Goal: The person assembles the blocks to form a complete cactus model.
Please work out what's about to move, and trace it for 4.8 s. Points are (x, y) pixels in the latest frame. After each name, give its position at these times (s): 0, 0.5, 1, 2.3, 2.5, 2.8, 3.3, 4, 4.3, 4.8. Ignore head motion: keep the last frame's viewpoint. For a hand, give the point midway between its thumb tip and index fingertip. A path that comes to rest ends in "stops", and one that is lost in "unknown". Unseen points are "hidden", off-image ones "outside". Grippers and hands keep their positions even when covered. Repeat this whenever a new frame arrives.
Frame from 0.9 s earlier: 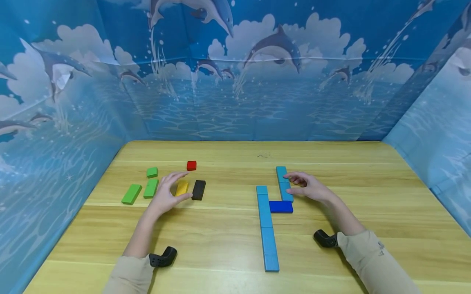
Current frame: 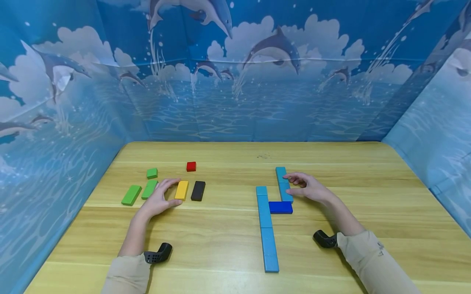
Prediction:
yellow rectangular block: (182, 190) (183, 185) (216, 171) (257, 175) (257, 175) (258, 176) (260, 178) stops
left hand: (189, 190) (191, 186) (223, 173) (265, 175) (264, 175) (263, 173) (265, 176) (266, 176) (261, 171) (232, 173)

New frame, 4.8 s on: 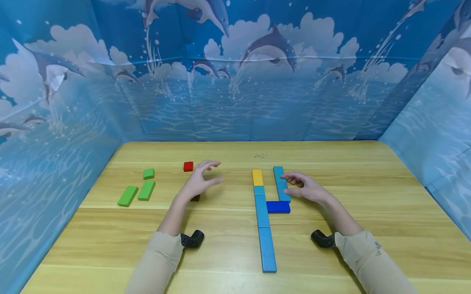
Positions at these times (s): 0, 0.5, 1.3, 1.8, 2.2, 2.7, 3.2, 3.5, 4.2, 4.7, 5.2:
black rectangular block: (196, 198) (196, 198) (196, 192) (206, 185) (229, 171) (239, 161) (248, 159) (251, 161) (253, 160) stops
left hand: (229, 172) (205, 183) (201, 191) (212, 185) (234, 171) (245, 161) (253, 159) (256, 159) (259, 162) (263, 166) (263, 168)

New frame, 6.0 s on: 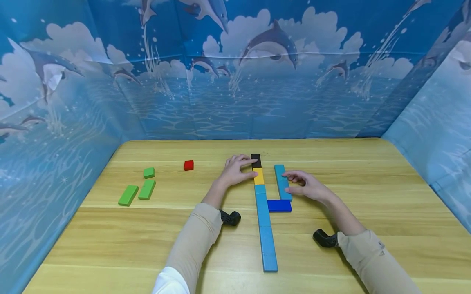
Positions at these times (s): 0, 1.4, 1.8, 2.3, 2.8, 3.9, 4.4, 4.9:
small red square block: (188, 165) (188, 165) (188, 165) (189, 165) (195, 161) (241, 151) (245, 151) (246, 151)
left hand: (264, 167) (221, 156) (201, 160) (196, 164) (203, 161) (248, 151) (252, 151) (254, 151)

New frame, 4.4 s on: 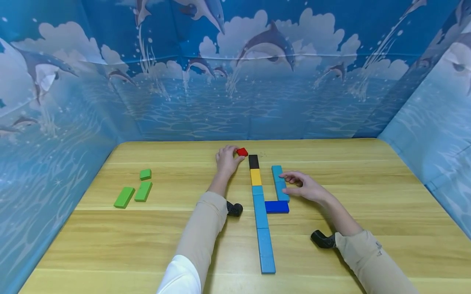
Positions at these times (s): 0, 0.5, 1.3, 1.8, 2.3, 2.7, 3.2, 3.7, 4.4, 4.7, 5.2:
small red square block: (242, 152) (244, 152) (251, 151) stops
left hand: (249, 152) (252, 152) (261, 153) (262, 153) (259, 150) (243, 147) (202, 157) (155, 175) (132, 194) (131, 199) (129, 202)

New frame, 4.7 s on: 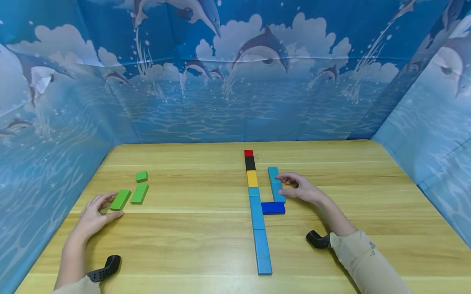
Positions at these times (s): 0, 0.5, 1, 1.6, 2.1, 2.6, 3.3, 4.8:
green rectangular block: (121, 199) (120, 199) (119, 198) (142, 180) (203, 176) (230, 184) (238, 188) (238, 189)
left hand: (127, 201) (125, 204) (123, 202) (147, 185) (205, 179) (233, 186) (241, 189) (202, 172)

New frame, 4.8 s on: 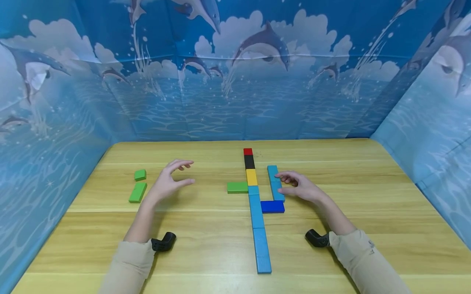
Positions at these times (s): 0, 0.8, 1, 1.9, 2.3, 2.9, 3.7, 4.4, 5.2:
green rectangular block: (138, 192) (138, 192) (138, 192) (137, 193) (141, 192) (187, 175) (223, 169) (226, 170) (229, 172)
left hand: (201, 171) (146, 189) (145, 190) (144, 192) (147, 191) (194, 176) (231, 170) stops

